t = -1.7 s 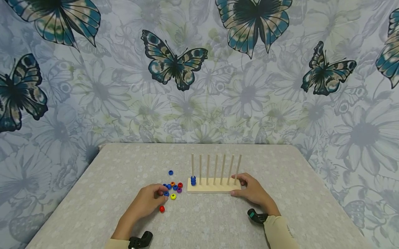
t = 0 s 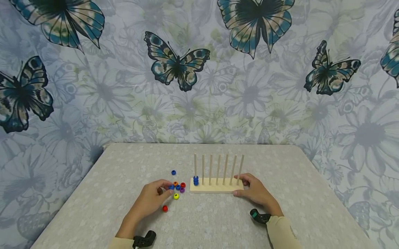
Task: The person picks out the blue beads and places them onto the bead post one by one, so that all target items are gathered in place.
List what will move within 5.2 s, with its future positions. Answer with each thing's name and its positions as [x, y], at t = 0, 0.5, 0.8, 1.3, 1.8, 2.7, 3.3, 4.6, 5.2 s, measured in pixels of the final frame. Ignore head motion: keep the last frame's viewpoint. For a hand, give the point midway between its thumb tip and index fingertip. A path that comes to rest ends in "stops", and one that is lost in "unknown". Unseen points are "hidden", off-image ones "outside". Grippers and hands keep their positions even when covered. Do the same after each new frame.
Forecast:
blue bead: [171, 187] [175, 173] [175, 163] [183, 151] [188, 152] [193, 152] [193, 152] stops
left hand: [168, 187] [172, 173] [173, 163] [180, 151] [186, 151] [191, 151] [191, 152] stops

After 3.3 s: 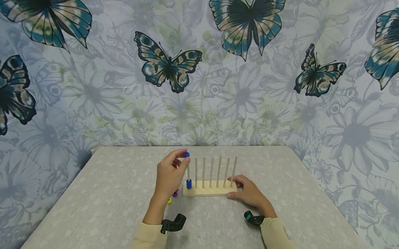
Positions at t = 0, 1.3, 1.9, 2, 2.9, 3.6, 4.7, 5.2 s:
blue bead: [186, 155] [188, 157] [188, 158] [188, 158] [188, 158] [189, 180] stops
left hand: [184, 154] [185, 157] [186, 157] [185, 157] [185, 157] [184, 157] [166, 153] [153, 159]

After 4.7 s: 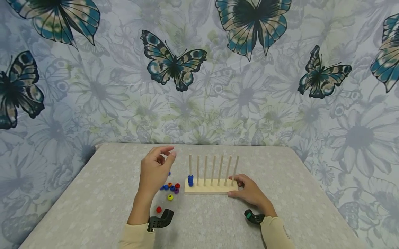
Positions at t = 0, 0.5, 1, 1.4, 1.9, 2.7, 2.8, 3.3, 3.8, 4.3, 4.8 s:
left hand: [170, 151] [156, 156] [157, 170] [157, 177] [156, 182] [157, 184] stops

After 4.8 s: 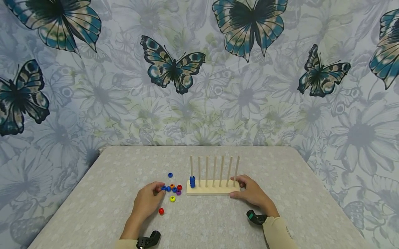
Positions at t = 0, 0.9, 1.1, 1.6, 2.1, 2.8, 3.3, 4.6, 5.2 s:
blue bead: [163, 188] [164, 188] [164, 188] [163, 187] [161, 184] [162, 168] [171, 161] [188, 153] [190, 154]
left hand: [160, 188] [159, 188] [160, 188] [160, 187] [158, 183] [159, 168] [168, 161] [184, 153] [187, 154]

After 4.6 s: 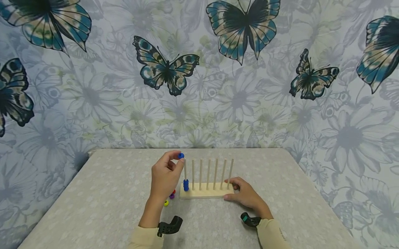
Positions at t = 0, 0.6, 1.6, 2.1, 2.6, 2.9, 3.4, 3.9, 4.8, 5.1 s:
blue bead: [181, 156] [184, 157] [185, 158] [185, 159] [185, 159] [185, 160] [185, 160] [186, 179] stops
left hand: [178, 156] [181, 157] [182, 159] [181, 159] [182, 159] [182, 159] [182, 160] [181, 159] [162, 154] [158, 155]

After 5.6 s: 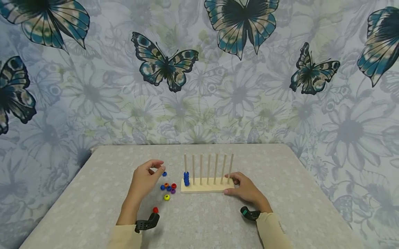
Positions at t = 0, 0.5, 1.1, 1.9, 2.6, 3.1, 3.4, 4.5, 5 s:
blue bead: [163, 187] [163, 187] [163, 187] [162, 188] [162, 187] [161, 186] [160, 184] [157, 178] [158, 171]
left hand: [160, 164] [158, 176] [157, 185] [159, 188] [159, 187] [158, 186] [157, 184] [154, 177] [155, 171]

